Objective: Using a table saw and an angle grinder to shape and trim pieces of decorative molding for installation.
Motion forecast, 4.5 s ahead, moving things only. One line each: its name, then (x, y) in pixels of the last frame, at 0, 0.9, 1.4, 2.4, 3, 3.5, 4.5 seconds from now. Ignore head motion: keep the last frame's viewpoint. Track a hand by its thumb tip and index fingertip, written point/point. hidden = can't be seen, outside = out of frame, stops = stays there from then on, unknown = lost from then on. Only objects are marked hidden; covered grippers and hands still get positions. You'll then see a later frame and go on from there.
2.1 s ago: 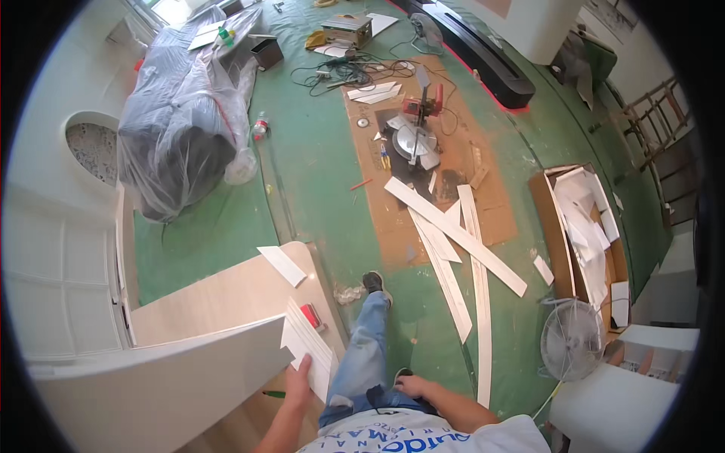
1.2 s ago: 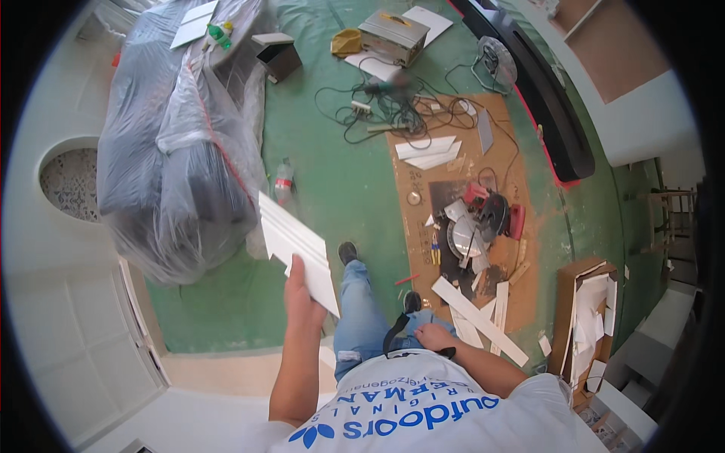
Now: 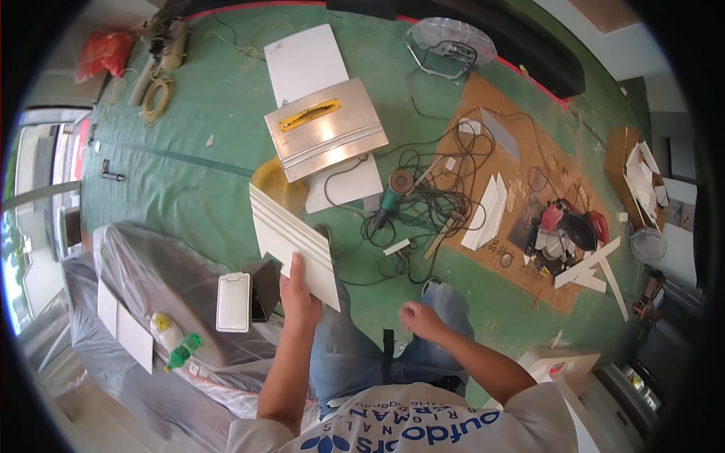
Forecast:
white notched molding piece: (293, 245) (300, 212) (314, 219) (313, 204) stops
teal angle grinder: (390, 200) (394, 212) (416, 236) (392, 248) (378, 241) (376, 243) (373, 245)
left hand: (291, 253)/(298, 240) (294, 225)/(308, 214) (315, 232)/(319, 212) (318, 218)/(320, 198) stops
right hand: (399, 311)/(402, 311) (381, 224)/(386, 219) (415, 255)/(401, 223) (405, 253)/(398, 226) (387, 251)/(390, 211) (384, 252)/(388, 210) (381, 256)/(385, 213)

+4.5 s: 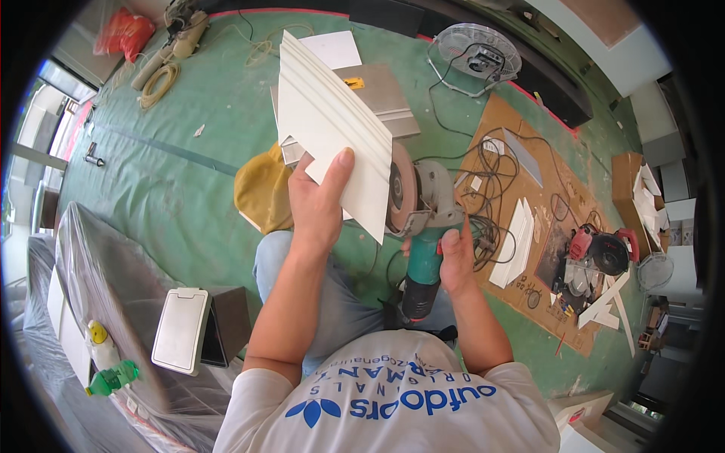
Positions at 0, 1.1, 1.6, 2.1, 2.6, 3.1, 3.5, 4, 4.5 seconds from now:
white notched molding piece: (336, 131) (329, 129) (328, 130) (326, 129) (324, 128) (321, 129) (320, 128) (318, 130) (313, 127)
teal angle grinder: (426, 236) (419, 242) (417, 245) (415, 247) (413, 248) (409, 249) stops
left hand: (346, 152)/(345, 139) (339, 147)/(338, 132) (337, 146)/(337, 131) (336, 144)/(334, 128) (333, 140)/(333, 127) (330, 137)/(333, 127) (328, 135)/(334, 126) (325, 134)/(329, 126) (317, 131)/(321, 122)
right hand: (455, 236)/(442, 186) (445, 241)/(436, 192) (442, 244)/(431, 197) (439, 248)/(430, 197) (436, 248)/(427, 199) (432, 251)/(424, 201) (429, 250)/(422, 203) (426, 251)/(419, 205) (423, 242)/(419, 203)

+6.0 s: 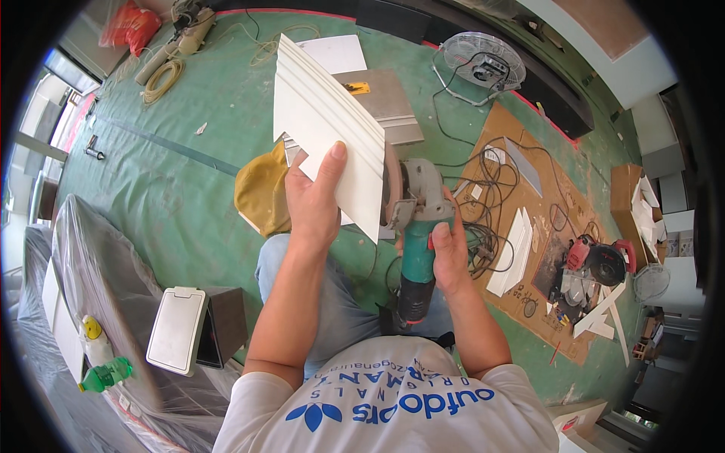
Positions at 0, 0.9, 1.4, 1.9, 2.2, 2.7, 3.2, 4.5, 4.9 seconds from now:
right hand: (444, 225)/(436, 183) (444, 227)/(434, 183) (443, 223)/(436, 183) (442, 225)/(434, 183) (445, 227)/(434, 184) (441, 232)/(432, 187) (436, 237)/(428, 194) (441, 233)/(428, 193) (436, 241)/(427, 197)

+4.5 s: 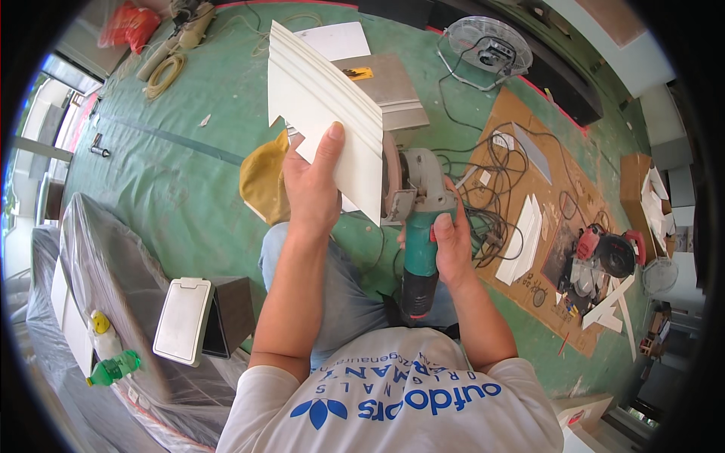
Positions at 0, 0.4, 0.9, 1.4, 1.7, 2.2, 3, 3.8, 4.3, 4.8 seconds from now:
white notched molding piece: (327, 117) (323, 116) (322, 115) (319, 114) (319, 113) (317, 112) (312, 108) (328, 115) (325, 113) hidden
teal angle grinder: (421, 223) (419, 231) (417, 235) (416, 238) (415, 239) (413, 241) (410, 245) (423, 214) (419, 224) (417, 236)
left hand: (332, 128)/(335, 116) (328, 125)/(329, 112) (328, 123)/(329, 110) (327, 121)/(325, 107) (325, 120)/(324, 106) (323, 117)/(326, 106) (319, 112)/(322, 102) (332, 127)/(334, 112) (332, 123)/(333, 108) unknown
right hand: (446, 217)/(433, 177) (440, 226)/(432, 181) (438, 232)/(430, 187) unknown

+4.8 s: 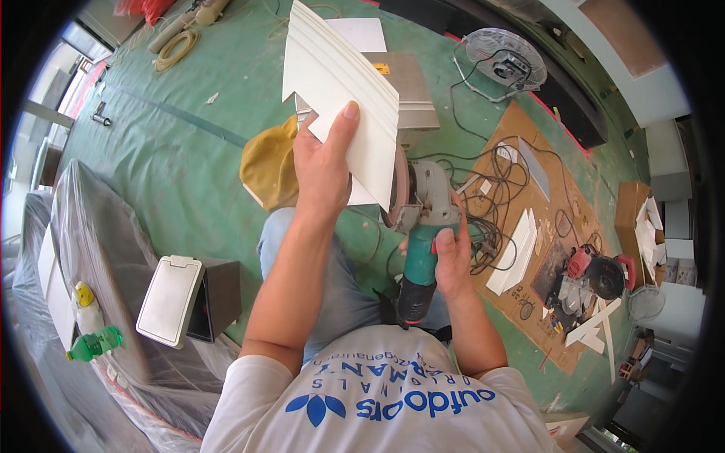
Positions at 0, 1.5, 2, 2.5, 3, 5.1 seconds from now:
white notched molding piece: hidden (330, 93) (332, 94) (326, 92) (325, 92) (377, 194)
teal angle grinder: (424, 234) (415, 245) (419, 240) (414, 245) (462, 243) (487, 263)
right hand: (448, 233)/(440, 188) (436, 244)/(433, 199) (442, 239)/(437, 193) (436, 245)/(432, 197) (498, 234)/(463, 223) (520, 271)/(485, 243)

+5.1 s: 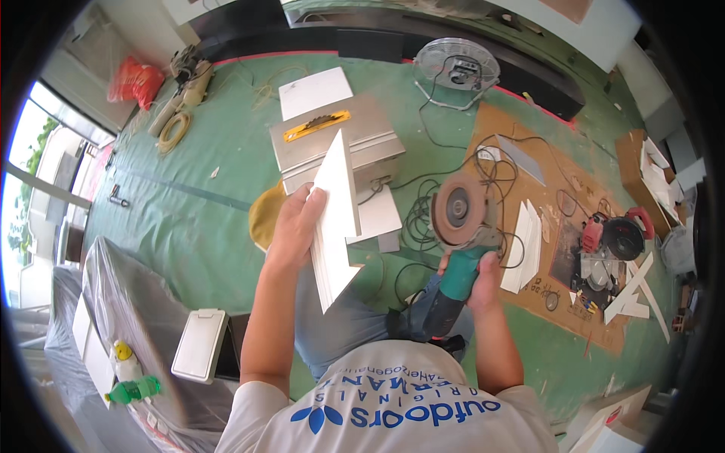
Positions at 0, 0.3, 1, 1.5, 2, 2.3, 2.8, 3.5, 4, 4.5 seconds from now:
white notched molding piece: (335, 221) (365, 181) (356, 200) (359, 198) (333, 180) (341, 175) (344, 177) (360, 167) (363, 165) (376, 165)
teal angle grinder: (461, 258) (475, 256) (463, 252) (459, 252) (488, 213) (449, 242) (446, 220) (452, 220) (455, 227) (455, 227)
left hand: (321, 190)/(334, 189) (352, 159)/(357, 163) (336, 157)/(361, 188) (340, 154)/(365, 185) (308, 138)/(329, 143) (312, 149)/(324, 145) (323, 160)/(328, 155) (348, 160)/(342, 149) (361, 171)/(352, 166) (365, 182)/(359, 170)
right hand: (492, 256)/(459, 241) (505, 254)/(471, 238) (497, 244)/(459, 237) (490, 244)/(455, 239) (499, 212)/(475, 203) (448, 235)/(442, 236) (445, 219)/(441, 224) (441, 221)/(456, 236) (441, 232)/(456, 244) (438, 235)/(459, 244)

